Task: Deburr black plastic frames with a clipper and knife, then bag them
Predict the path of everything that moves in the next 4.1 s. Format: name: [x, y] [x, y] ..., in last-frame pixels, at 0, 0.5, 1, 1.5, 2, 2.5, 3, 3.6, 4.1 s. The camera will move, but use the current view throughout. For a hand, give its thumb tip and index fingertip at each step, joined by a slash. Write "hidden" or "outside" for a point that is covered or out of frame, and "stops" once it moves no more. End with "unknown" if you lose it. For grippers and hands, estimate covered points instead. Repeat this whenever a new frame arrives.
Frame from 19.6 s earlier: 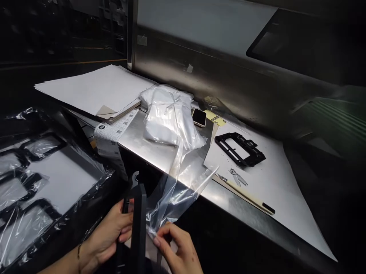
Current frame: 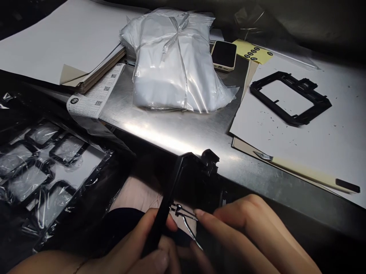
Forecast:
metal nail clipper: hidden hidden [194, 218] [186, 205] [173, 229] [184, 199] [185, 205] [184, 198] [183, 202]
left hand: [171, 247]/[178, 233] [170, 246]/[178, 233] [162, 232]/[176, 228] [163, 236]/[176, 231] [161, 228]/[176, 224] [162, 227]/[170, 219] [162, 226]/[174, 221] [162, 222]/[168, 214] [160, 224]/[172, 220]

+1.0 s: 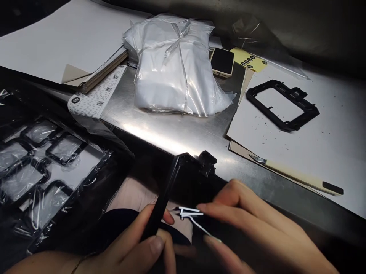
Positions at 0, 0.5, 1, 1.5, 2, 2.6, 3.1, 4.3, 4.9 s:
metal nail clipper: [193, 217] [185, 204] [174, 227] [184, 199] [185, 205] [184, 198] [183, 201] [182, 211] [202, 193]
left hand: [163, 230]/[176, 227] [164, 234]/[176, 230] [162, 227]/[175, 222] [162, 225]/[169, 219] [163, 224]/[174, 221] [162, 220]/[167, 214] [160, 222]/[172, 219] [166, 224]/[174, 217] [155, 201]/[165, 190]
right hand: [213, 228]/[197, 216] [197, 212]/[193, 201] [196, 224]/[183, 222] [200, 210]/[192, 191] [196, 216]/[188, 220] [197, 212]/[191, 204] [193, 207]/[191, 215] [190, 221]/[190, 229] [221, 209]/[210, 190]

